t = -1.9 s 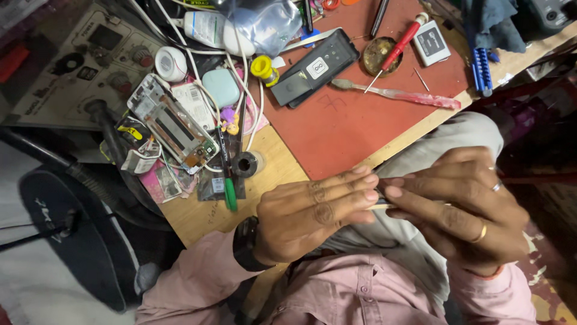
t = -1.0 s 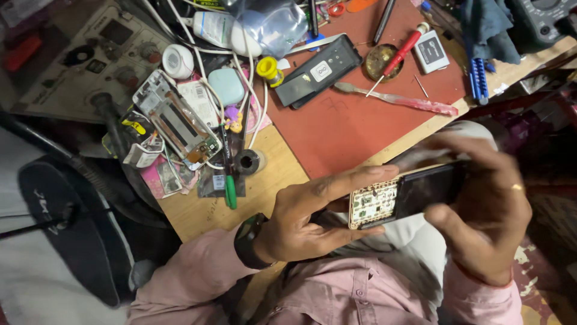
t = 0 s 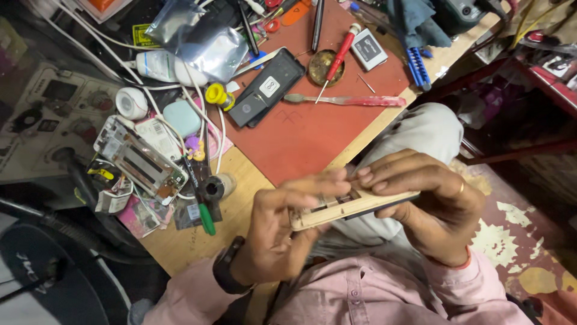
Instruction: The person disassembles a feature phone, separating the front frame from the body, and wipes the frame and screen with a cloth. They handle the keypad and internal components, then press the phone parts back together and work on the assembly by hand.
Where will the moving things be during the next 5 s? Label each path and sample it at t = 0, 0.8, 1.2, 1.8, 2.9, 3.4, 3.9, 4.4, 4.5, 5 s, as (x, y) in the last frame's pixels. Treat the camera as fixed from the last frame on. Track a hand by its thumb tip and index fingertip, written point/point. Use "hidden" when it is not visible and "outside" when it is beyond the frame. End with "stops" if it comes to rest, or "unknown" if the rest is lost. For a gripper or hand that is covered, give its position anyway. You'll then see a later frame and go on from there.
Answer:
beige feature phone with black screen: (355, 207) (320, 213) (324, 221) (316, 192) (353, 188) (355, 169) (298, 177) (266, 163) (269, 162) (242, 156)
black phone back cover with white sticker: (265, 87) (265, 87) (265, 87) (265, 87) (265, 87) (265, 87) (265, 87) (265, 87) (261, 86) (294, 72)
left hand: (327, 226)/(312, 203) (329, 219)/(274, 204) (332, 228)/(280, 210) (310, 204)/(270, 186) (324, 194)/(330, 176) (336, 191)/(336, 175) (271, 157)/(311, 131) (227, 145)/(271, 116) (229, 144)/(274, 116) (200, 153)/(238, 115)
right hand: (375, 208)/(380, 188) (342, 209)/(348, 192) (340, 220)/(349, 199) (342, 200)/(356, 169) (352, 192)/(371, 169) (364, 175)/(369, 155) (329, 201)/(327, 175) (323, 90)/(311, 76) (308, 84)/(300, 73) (345, 47)/(343, 45)

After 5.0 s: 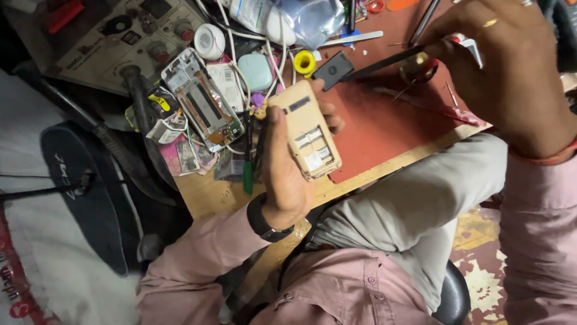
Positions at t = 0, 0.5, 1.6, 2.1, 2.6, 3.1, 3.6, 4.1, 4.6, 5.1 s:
beige feature phone with black screen: (305, 130) (269, 121) (351, 153) (350, 157) (388, 267) (357, 146) (355, 131) (377, 153) (387, 162) (389, 164)
black phone back cover with white sticker: (386, 62) (406, 151) (356, 120) stops
thin metal pin tool: (452, 94) (452, 94) (452, 94) (452, 94) (452, 94) (454, 115) (457, 137) (459, 160) (447, 174) hidden
left hand: (270, 114)/(312, 89) (221, 114)/(272, 73) (326, 128)/(363, 132) (327, 137)/(357, 135) (377, 289)/(399, 242) (384, 167)/(361, 129) (375, 138)/(357, 105) (373, 155)/(389, 134) (382, 164)/(397, 140) (380, 166)/(397, 144)
right hand: (445, 54)/(447, 50) (447, 157)/(450, 149) (380, 170)/(388, 155) (384, 173)/(390, 158) (424, 240)/(411, 231) (452, 119)/(458, 116) (472, 99)/(486, 89) (449, 158)/(456, 142) (432, 172)/(448, 158) (410, 182)/(429, 178)

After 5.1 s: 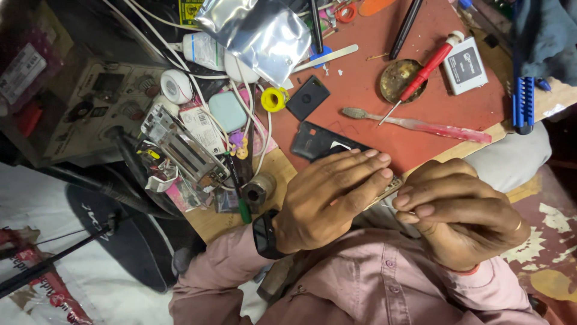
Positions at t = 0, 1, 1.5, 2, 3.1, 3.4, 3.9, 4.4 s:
beige feature phone with black screen: (380, 190) (371, 204) (377, 200) (378, 195) (381, 194) (379, 194) (381, 194) (376, 191)
left hand: (374, 188)/(387, 170) (378, 195)/(383, 176) (379, 195)/(385, 177) (376, 205)/(378, 184) (375, 215)/(372, 206) (371, 214)/(363, 203) stops
right hand: (405, 210)/(427, 205) (399, 212)/(412, 204) (403, 209)/(419, 205) (408, 211)/(426, 211) (391, 220)/(410, 222) (400, 220)/(415, 212) (403, 211)/(419, 212) (399, 218)/(414, 212)

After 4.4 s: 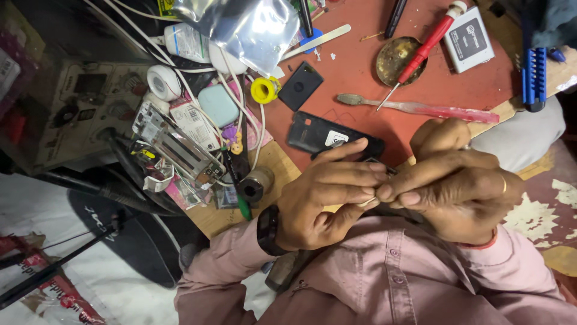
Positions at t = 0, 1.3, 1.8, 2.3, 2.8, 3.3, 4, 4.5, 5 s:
right hand: (400, 206)/(416, 199) (395, 208)/(414, 200) (406, 201)/(419, 190) (387, 207)/(417, 207) (393, 204)/(407, 205) (390, 206)/(410, 211) (399, 199)/(415, 191) (378, 206)/(413, 217) (396, 201)/(413, 192)

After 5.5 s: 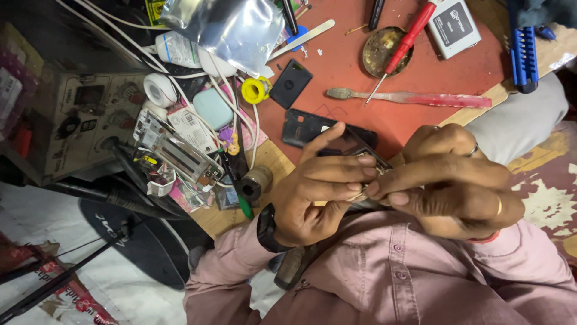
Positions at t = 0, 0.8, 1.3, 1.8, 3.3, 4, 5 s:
beige feature phone with black screen: (362, 164) (360, 163) (362, 165) (359, 165) (362, 168) (361, 170) (426, 233)
left hand: (359, 191)/(348, 188) (359, 191)/(349, 185) (358, 191)/(344, 191) (365, 192)/(354, 192) (360, 191)/(350, 190) (356, 191)/(346, 190) (414, 253)/(411, 254)
right hand: (381, 192)/(413, 199) (392, 195)/(405, 187) (396, 196)/(413, 193) (385, 197)/(406, 196) (373, 202)/(400, 204) (386, 192)/(410, 192) (474, 213)/(517, 202)

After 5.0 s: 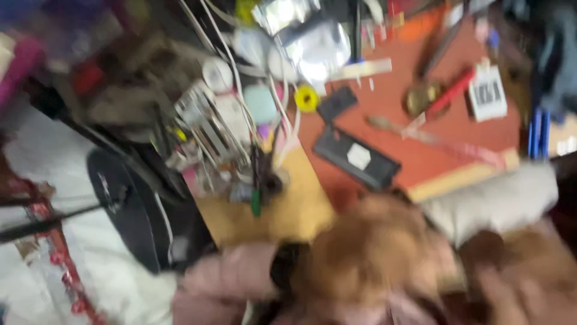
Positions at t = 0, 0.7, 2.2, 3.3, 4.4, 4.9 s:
beige feature phone with black screen: (433, 262) (391, 208) (385, 207) (384, 213) stops
thin metal pin tool: hidden (413, 222) hidden (400, 245) (391, 246) (393, 241)
left hand: (417, 279)/(417, 276) (388, 229)/(382, 225) (393, 227)/(387, 224) (386, 236)/(379, 235) (385, 239)/(376, 236) (385, 239)/(376, 240)
right hand: (476, 253)/(513, 252) (439, 230)/(465, 229) (404, 256)/(412, 247) (404, 248)/(434, 257) (414, 243)/(466, 234) (433, 253)/(480, 243)

